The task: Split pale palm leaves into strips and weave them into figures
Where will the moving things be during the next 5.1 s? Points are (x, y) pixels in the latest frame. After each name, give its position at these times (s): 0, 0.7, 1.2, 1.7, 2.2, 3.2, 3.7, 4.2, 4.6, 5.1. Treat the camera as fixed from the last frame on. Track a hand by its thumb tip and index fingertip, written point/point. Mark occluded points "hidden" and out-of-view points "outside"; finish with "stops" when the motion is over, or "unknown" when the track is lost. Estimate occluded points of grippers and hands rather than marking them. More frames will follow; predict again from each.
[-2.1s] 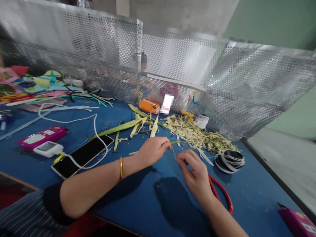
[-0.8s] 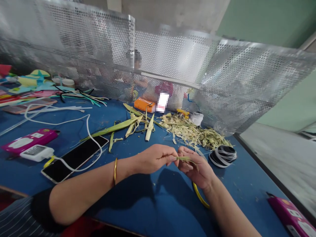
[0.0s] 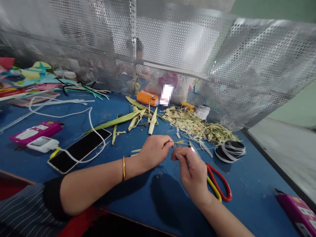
bundle of pale palm leaf strips: (174, 143) (176, 141) (138, 151) (140, 147) (172, 154) (152, 165) (156, 168) (163, 165) (156, 186) (152, 189)
left hand: (171, 143)/(173, 149) (173, 141)/(175, 148) (171, 145)/(173, 151) (172, 150)/(170, 153) (172, 154)/(172, 161) (172, 149)/(172, 153) (178, 152)/(177, 157) (170, 166)/(169, 165) (166, 167)/(167, 173) (164, 175)/(163, 178)
right hand: (179, 155)/(173, 159) (175, 148)/(176, 154) (179, 150)/(175, 154) (181, 148)/(180, 155) (181, 149)/(178, 153) (178, 150)/(175, 156) (180, 147)/(180, 154) (180, 150)/(181, 156) (173, 153)/(174, 159) (171, 155)/(169, 160)

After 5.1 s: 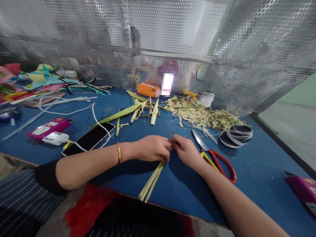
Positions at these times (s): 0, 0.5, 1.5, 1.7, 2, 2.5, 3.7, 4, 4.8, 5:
left hand: (167, 161)/(166, 165) (168, 147)/(169, 149) (171, 136)/(167, 142) (171, 139)/(169, 143) (174, 142)/(170, 146) (175, 145)/(171, 148) (172, 142)/(171, 148) (173, 142)/(173, 145) (169, 146)/(171, 145) (166, 143)/(170, 145)
right hand: (173, 143)/(171, 148) (171, 143)/(171, 148) (173, 142)/(170, 146) (172, 142)/(169, 146) (168, 141)/(170, 146) (170, 137)/(171, 142) (173, 142)/(174, 147) (176, 139)/(178, 143) (174, 143)/(170, 140) (175, 143)/(170, 141)

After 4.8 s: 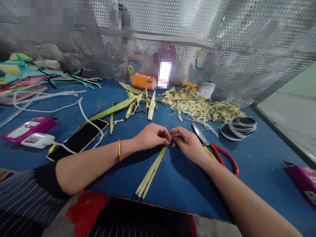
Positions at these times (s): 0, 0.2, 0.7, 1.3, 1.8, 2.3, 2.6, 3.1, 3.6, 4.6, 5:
bundle of pale palm leaf strips: (155, 167) (154, 167) (147, 158) (149, 158) (149, 154) (148, 155) (149, 156) (149, 162) (150, 162) (146, 168) (147, 164)
thin white tying string: (167, 131) (168, 132) (170, 134) (172, 136) (171, 137) (168, 134) (169, 134) (169, 136) (169, 137) (171, 141) (169, 135)
left hand: (168, 142)/(170, 142) (165, 139)/(170, 141) (169, 135)/(167, 137) (169, 134)/(168, 137) (165, 133)/(163, 133) (166, 132)/(164, 133) (169, 128)/(166, 131) (170, 133)/(167, 135) (170, 133)/(167, 136) (171, 143)/(169, 147) (172, 137)/(169, 141)
right hand: (174, 139)/(169, 136) (174, 139)/(169, 137) (174, 138)/(168, 137) (174, 136)/(172, 136) (180, 142)/(179, 144) (173, 136)/(174, 139) (171, 137)/(173, 139) (172, 138)/(174, 142) (172, 137)/(172, 140) (170, 134)/(170, 138) (170, 139)/(173, 143)

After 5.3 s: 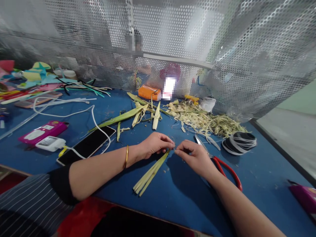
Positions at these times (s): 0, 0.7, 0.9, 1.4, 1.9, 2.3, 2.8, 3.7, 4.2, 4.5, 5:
bundle of pale palm leaf strips: (153, 171) (151, 162) (151, 163) (151, 165) (153, 163) (152, 160) (154, 164) (156, 169) (151, 152) (152, 146) (157, 123)
red and yellow scissors: (215, 161) (215, 161) (215, 161) (215, 161) (215, 161) (215, 161) (215, 161) (215, 161) (215, 161) (215, 161) (206, 158)
thin white tying string: (174, 149) (173, 154) (173, 154) (172, 150) (175, 148) (174, 142) (175, 142) (179, 141) (181, 140) (176, 134) hidden
left hand: (175, 146)/(174, 147) (171, 149)/(174, 151) (171, 149)/(174, 150) (170, 146)/(170, 148) (173, 145)/(172, 147) (168, 138)/(165, 140) (173, 137)/(170, 141) (176, 140)/(174, 138) (184, 138)/(177, 142) (180, 134)/(170, 139) (165, 125)/(156, 132)
right hand: (175, 150)/(178, 156) (177, 147)/(173, 145) (178, 148)/(173, 146) (177, 148)/(172, 146) (175, 146)/(173, 148) (182, 144)/(182, 148) (177, 144)/(177, 148) (176, 145)/(176, 149) (189, 140)/(189, 142) (179, 146)/(180, 148) (210, 165)/(206, 160)

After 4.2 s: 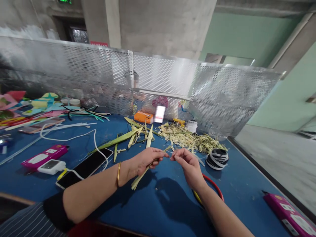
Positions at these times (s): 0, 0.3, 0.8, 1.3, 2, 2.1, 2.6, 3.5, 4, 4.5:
bundle of pale palm leaf strips: (146, 169) (147, 163) (151, 144) (151, 144) (153, 146) (153, 147) (155, 148) (155, 168) (157, 169) (170, 181)
red and yellow scissors: (207, 180) (207, 180) (195, 175) (193, 182) (174, 180) (174, 180) (175, 178) (185, 171) stops
thin white tying string: (169, 157) (165, 152) hidden hidden hidden hidden hidden (170, 157) hidden hidden
left hand: (171, 155)/(167, 159) (169, 152)/(161, 156) (157, 145)/(150, 151) (157, 145)/(152, 151) (156, 146)/(153, 153) (156, 147)/(153, 153) (157, 149)/(154, 155) (173, 151)/(166, 154) (164, 150)/(167, 155) (166, 153)/(169, 156)
right hand: (175, 156)/(176, 158) (167, 161)/(169, 163) (198, 181)/(195, 177) (193, 190)/(188, 177) (190, 174)/(167, 178) (189, 173)/(167, 177) (180, 169)/(164, 172) (173, 155)/(173, 160) (190, 143)/(189, 143) (186, 148)/(182, 142)

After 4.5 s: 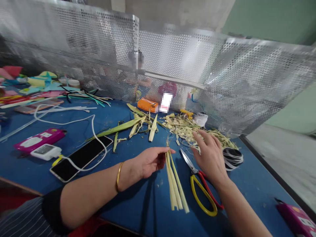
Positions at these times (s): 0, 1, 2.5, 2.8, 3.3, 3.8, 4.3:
bundle of pale palm leaf strips: (173, 179) (173, 155) (162, 149) (163, 153) (173, 158) (163, 150) (166, 150)
left hand: (170, 148)/(174, 152) (182, 160)/(183, 166) (171, 150)/(172, 147) (178, 169)/(178, 172) (183, 160)/(183, 165) (172, 149)/(173, 151) (181, 164)/(177, 170)
right hand: (194, 145)/(190, 138) (187, 149)/(184, 151) (169, 165)/(171, 170) (172, 159)/(172, 157) (181, 151)/(182, 154) (179, 151)/(180, 161) (166, 152)/(169, 156)

